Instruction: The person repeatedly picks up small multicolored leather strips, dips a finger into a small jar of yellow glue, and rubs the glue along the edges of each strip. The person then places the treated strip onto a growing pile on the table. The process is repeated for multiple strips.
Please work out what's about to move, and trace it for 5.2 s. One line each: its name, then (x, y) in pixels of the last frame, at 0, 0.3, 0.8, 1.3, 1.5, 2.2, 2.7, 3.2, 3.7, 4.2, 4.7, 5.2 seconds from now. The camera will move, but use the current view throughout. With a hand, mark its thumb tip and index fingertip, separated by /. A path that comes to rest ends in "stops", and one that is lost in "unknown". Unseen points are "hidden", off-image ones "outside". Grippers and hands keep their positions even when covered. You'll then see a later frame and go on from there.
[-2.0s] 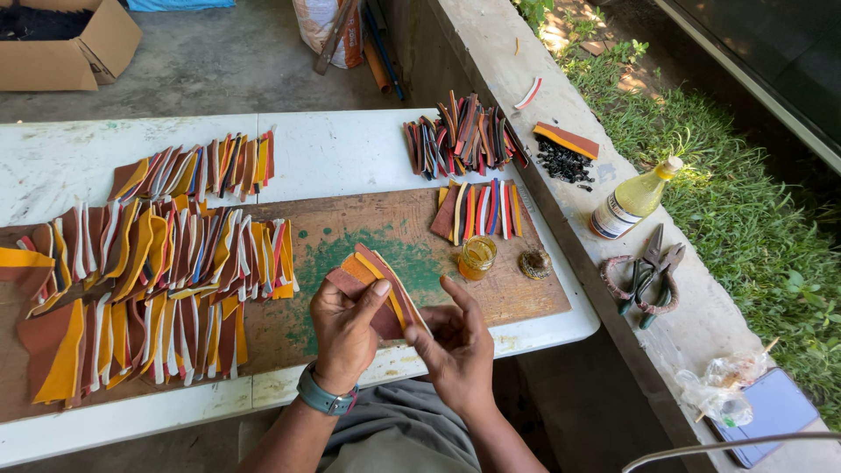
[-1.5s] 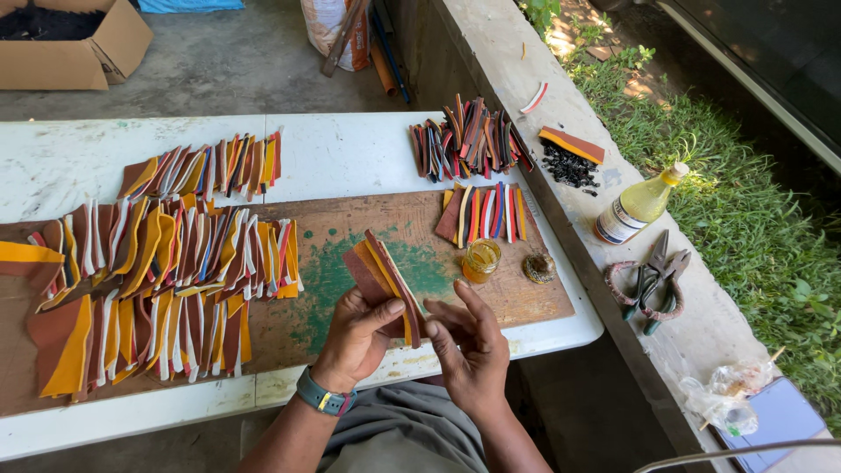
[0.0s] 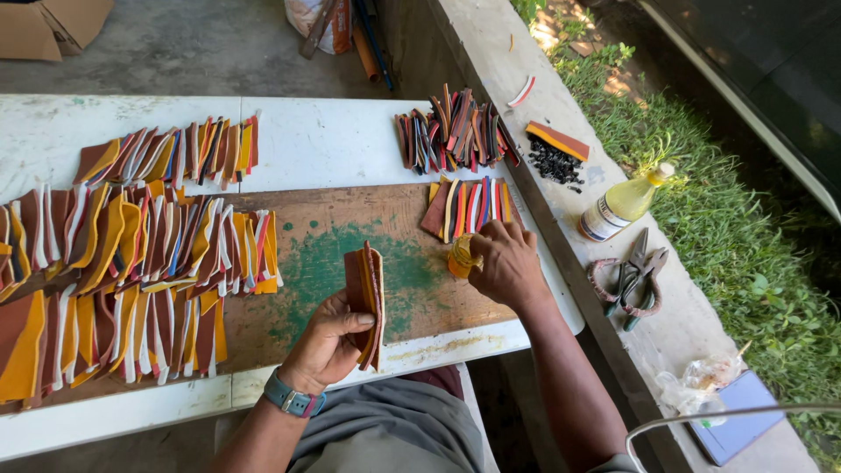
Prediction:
brown leather piece with narrow yellow stripe: (367, 302) (368, 308) (367, 295) (353, 282) (351, 280) (366, 291) (352, 291) (353, 287) (380, 293) (364, 279) (378, 293) (383, 300)
left hand: (368, 318)/(374, 296) (370, 322)/(376, 301) (374, 312)/(377, 293) (370, 299)/(364, 280) (370, 294)/(363, 280) (381, 322)/(383, 301) (369, 319)/(368, 292) (366, 313)/(367, 295) (391, 326)/(395, 308) (381, 311)/(380, 294) (383, 328)/(390, 306) (389, 338)/(395, 311)
right hand: (473, 268)/(477, 257) (467, 279)/(477, 261) (403, 406)/(390, 339) (394, 340)/(405, 309) (385, 347)/(426, 288) (401, 376)/(398, 314) (470, 287)/(475, 241) (465, 284)/(465, 254) (441, 369)/(435, 303) (402, 386)/(409, 339) (409, 385)/(410, 325) (420, 390)/(409, 324)

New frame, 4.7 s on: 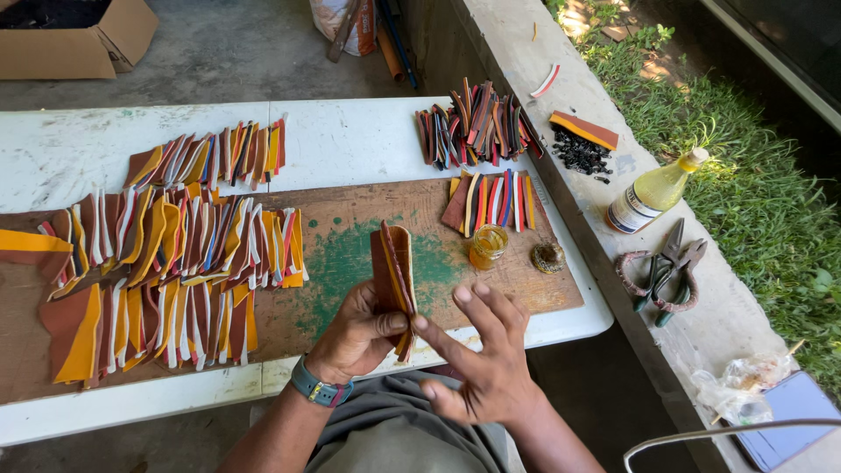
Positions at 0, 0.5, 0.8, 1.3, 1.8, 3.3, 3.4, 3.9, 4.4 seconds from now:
brown leather piece with narrow yellow stripe: (394, 285) (399, 293) (381, 280) (381, 288) (394, 309) (415, 321) (413, 320) (408, 308) (412, 285)
left hand: (399, 320)/(407, 298) (405, 329)/(412, 304) (396, 311)/(398, 291) (393, 319)/(397, 296) (403, 346)/(408, 311) (420, 308)/(416, 295) (417, 305)/(415, 292) (412, 293)/(410, 278) (413, 270)/(410, 254)
right hand: (423, 375)/(424, 315) (435, 380)/(423, 315) (435, 409)/(422, 348) (429, 425)/(413, 356) (437, 401)/(422, 331) (421, 332)/(446, 257) (425, 330)/(453, 252) (547, 284)/(566, 252) (540, 282)/(557, 253)

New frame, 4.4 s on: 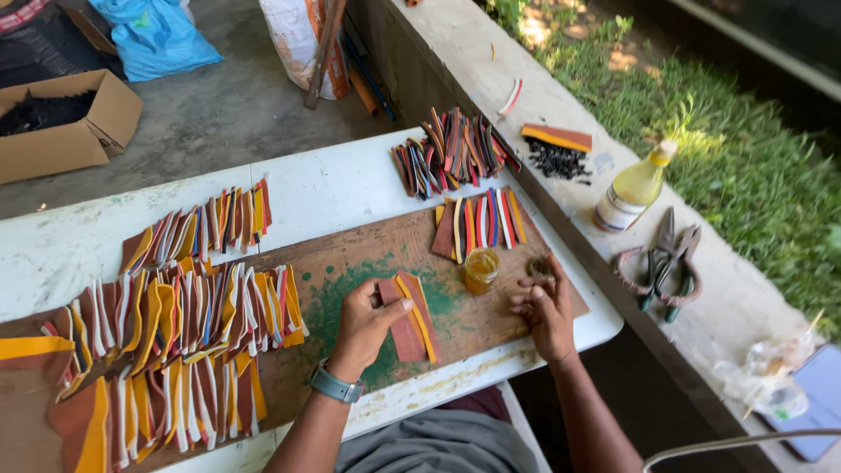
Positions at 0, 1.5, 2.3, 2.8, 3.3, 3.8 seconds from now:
brown leather piece with narrow yellow stripe: (409, 317) (436, 233) (424, 228) stops
brown leather piece with wide yellow wedge: (81, 424) (81, 424) (81, 424) (103, 394) (93, 398) (352, 386)
left hand: (409, 300)/(404, 285) (441, 220)/(424, 206) (235, 379)/(223, 370) (146, 404)/(129, 406) (121, 415)/(104, 414) (346, 358)/(353, 352)
right hand: (538, 289)/(551, 256) (540, 278)/(556, 250) (531, 279)/(538, 257) (462, 303)/(466, 264) (450, 313)/(454, 274) (372, 370)/(382, 281)

